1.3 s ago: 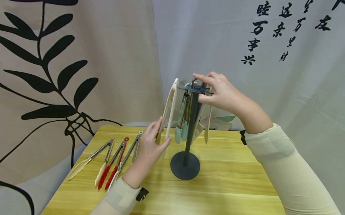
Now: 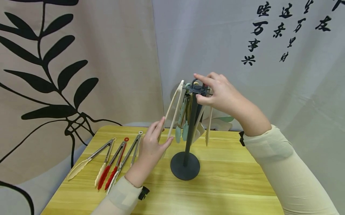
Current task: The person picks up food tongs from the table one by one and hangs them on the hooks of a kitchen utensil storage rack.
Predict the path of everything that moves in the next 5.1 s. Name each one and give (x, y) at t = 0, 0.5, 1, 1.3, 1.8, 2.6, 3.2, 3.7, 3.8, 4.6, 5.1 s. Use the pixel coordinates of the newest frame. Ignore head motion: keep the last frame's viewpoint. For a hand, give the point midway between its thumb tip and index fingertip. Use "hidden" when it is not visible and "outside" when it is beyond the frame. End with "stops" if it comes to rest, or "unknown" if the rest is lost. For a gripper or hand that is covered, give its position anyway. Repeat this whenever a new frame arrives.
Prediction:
cream plastic tongs: (171, 118) (174, 117) (176, 116) (178, 116) (178, 116) (179, 116) (181, 116) stops
left hand: (167, 128) (168, 128) (171, 128) (173, 128) (174, 129) (175, 130) (177, 129) (177, 129) (177, 129) (175, 134) (168, 135)

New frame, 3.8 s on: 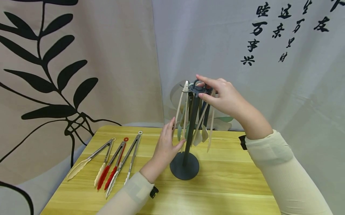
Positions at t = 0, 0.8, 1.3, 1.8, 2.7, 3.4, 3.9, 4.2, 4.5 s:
white-tipped steel tongs: (127, 161) (127, 161) (127, 161) (127, 161) (127, 161) (135, 147) stops
left hand: (177, 129) (175, 133) (168, 135) (158, 136) (140, 144) (135, 151) (132, 153) (130, 154) (128, 154)

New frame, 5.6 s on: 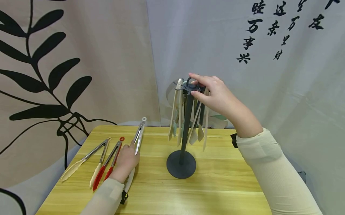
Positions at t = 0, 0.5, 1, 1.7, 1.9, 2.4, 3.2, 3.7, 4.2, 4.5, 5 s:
white-tipped steel tongs: (136, 147) (140, 144) (145, 138) (148, 132) (149, 131) (151, 131) (159, 130) (162, 128) (165, 126) stops
left hand: (133, 145) (136, 140) (141, 134) (145, 133) (146, 133) (150, 133) (154, 134) (157, 132) (159, 130) (160, 129) (162, 129)

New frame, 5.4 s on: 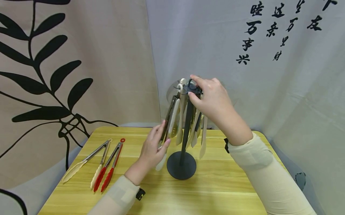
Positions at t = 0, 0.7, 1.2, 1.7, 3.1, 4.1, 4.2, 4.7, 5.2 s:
white-tipped steel tongs: (169, 126) (172, 128) (174, 128) (174, 127) (176, 126) (178, 125) stops
left hand: (164, 131) (167, 132) (169, 132) (170, 132) (172, 131) (174, 130) (174, 130) (171, 131) (161, 132)

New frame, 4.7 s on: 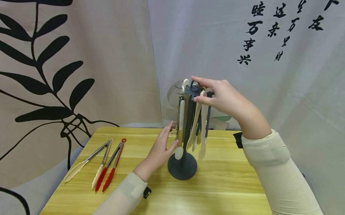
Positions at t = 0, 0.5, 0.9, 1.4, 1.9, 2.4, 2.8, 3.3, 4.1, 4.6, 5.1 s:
red-tipped steel tongs: (111, 165) (111, 165) (111, 165) (111, 165) (111, 165) (111, 165) (115, 158) (117, 155) (117, 155) (118, 155) (121, 154)
left hand: (172, 131) (163, 133) (154, 135) (144, 140) (135, 144) (125, 149) (122, 152) (117, 156) (111, 159) (113, 158) (116, 152)

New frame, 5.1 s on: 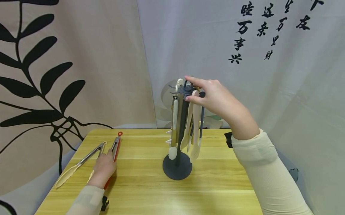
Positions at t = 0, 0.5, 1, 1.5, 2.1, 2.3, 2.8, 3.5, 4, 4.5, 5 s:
red-tipped steel tongs: (113, 156) (115, 152) (118, 150) (127, 145) (133, 136) (136, 134) (142, 130) (149, 127) (153, 125) (155, 123) (157, 122)
left hand: (110, 155) (113, 147) (117, 144) (124, 140) (131, 134) (135, 133) (140, 131) (148, 129) (151, 128) (153, 126) (155, 126)

